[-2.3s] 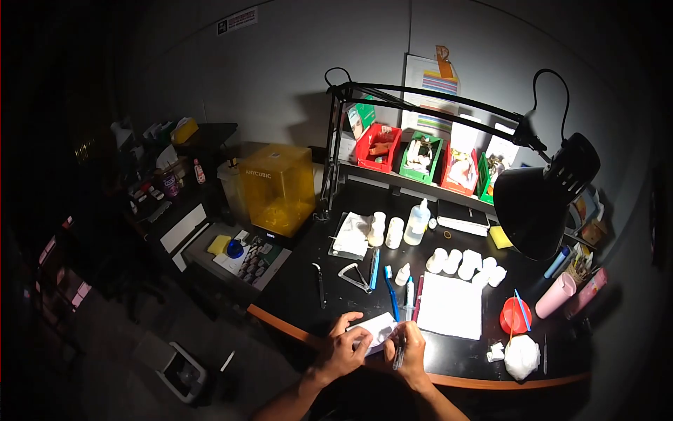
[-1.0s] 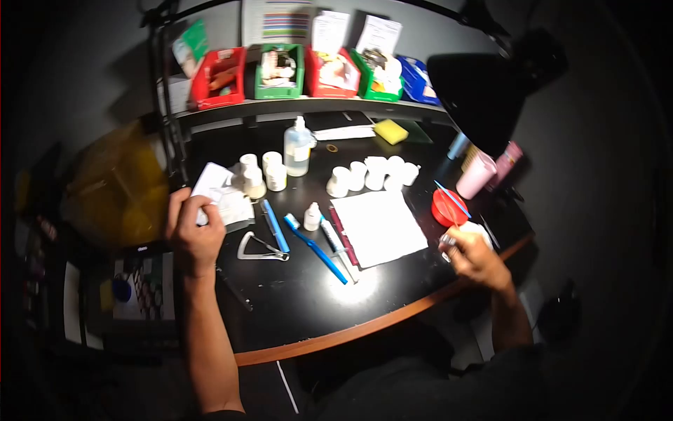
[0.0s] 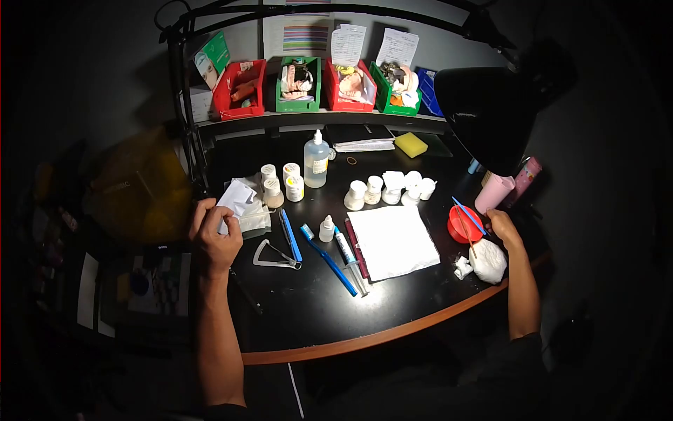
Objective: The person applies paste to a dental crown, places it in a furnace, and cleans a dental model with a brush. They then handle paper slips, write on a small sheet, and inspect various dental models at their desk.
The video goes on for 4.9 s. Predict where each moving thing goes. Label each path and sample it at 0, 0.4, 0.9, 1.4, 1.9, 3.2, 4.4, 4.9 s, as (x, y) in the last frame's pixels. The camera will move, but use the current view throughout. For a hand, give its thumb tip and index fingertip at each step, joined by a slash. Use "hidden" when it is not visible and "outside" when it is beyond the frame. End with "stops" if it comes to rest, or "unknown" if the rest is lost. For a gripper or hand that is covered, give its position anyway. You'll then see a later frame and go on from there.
white paper slip: (234, 200) (259, 207) (271, 205) (269, 205) (270, 206) (273, 206) (219, 198) (218, 195)
yellow horseshoe-shaped dental model: hidden hidden hidden hidden hidden hidden (310, 285) (335, 287)
left hand: (224, 215)/(226, 212) (246, 220)/(247, 221) (262, 224)/(258, 223) (266, 224)/(261, 226) (266, 223)/(260, 227) (267, 226)/(263, 225) (218, 214)/(219, 212) (219, 213)/(218, 214)
right hand: (489, 208)/(485, 217) (415, 167)/(415, 165) (257, 75)/(251, 74) (248, 83)/(245, 84) (244, 79)/(240, 77) (245, 94)/(247, 87) (327, 319)/(316, 310) (338, 283)/(331, 282)

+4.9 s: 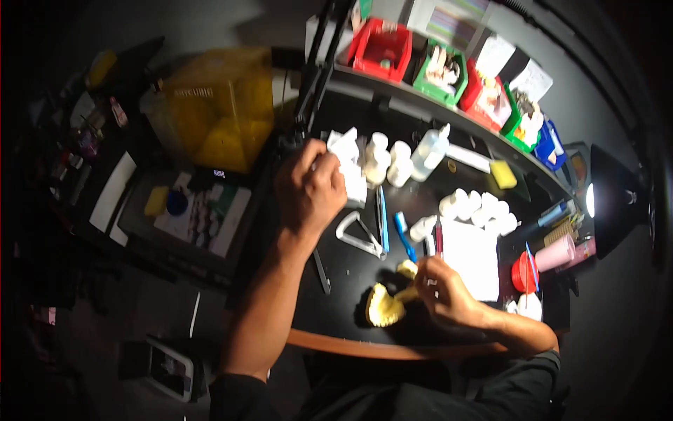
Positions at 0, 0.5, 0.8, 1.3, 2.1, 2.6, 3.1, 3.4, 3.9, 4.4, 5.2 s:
white paper slip: (341, 148) (367, 164) (367, 168) (365, 159) (385, 90) (397, 31) (377, 37) (377, 37) (377, 37) (377, 37) hidden
small pale pink partial dental model: hidden hidden hidden (395, 40) (491, 317) (496, 325) (491, 314) (482, 313) (484, 313) (459, 327) (460, 327)
orange and green dental impression tray: hidden hidden hidden hidden hidden hidden hidden (379, 44) (384, 151) (355, 293) (377, 301)
left hand: (331, 169)/(333, 170) (350, 182)/(353, 179) (352, 190)/(356, 183) (346, 182)/(348, 180) (375, 132)/(380, 84) (387, 45)/(388, 35) (372, 60)/(367, 51) (383, 35)/(374, 37) (386, 127)/(375, 141) (342, 288)/(341, 293) (366, 320)/(357, 307)
right hand: (421, 289)/(418, 286) (421, 129)/(415, 123) (393, 47)/(384, 40) (394, 49)/(389, 37) (500, 318)/(499, 315) (507, 327)/(509, 324) (502, 319)/(505, 315) (497, 317)/(498, 311) (496, 314)/(501, 309) (470, 328)/(475, 320) (472, 328)/(473, 304)

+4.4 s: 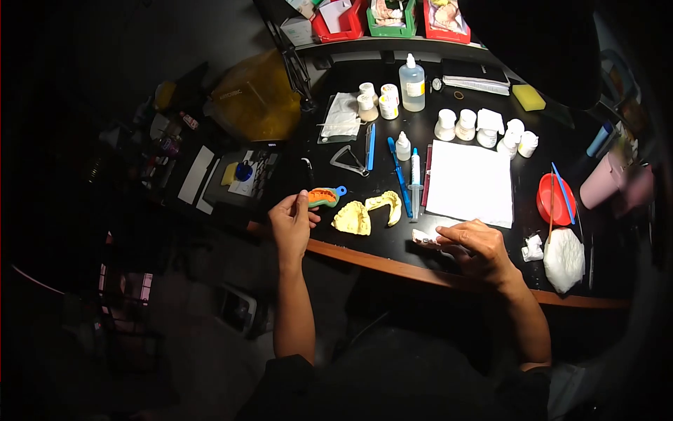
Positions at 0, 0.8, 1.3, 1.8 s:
orange and green dental impression tray: (322, 197) (336, 202) (340, 198) (340, 198)
left hand: (305, 190)/(313, 198) (325, 217)/(319, 206) (435, 256)/(429, 237) (429, 261)/(426, 244)
right hand: (451, 247)/(440, 230) (452, 247)/(447, 215) (454, 248)/(447, 218) (450, 251)/(441, 225)

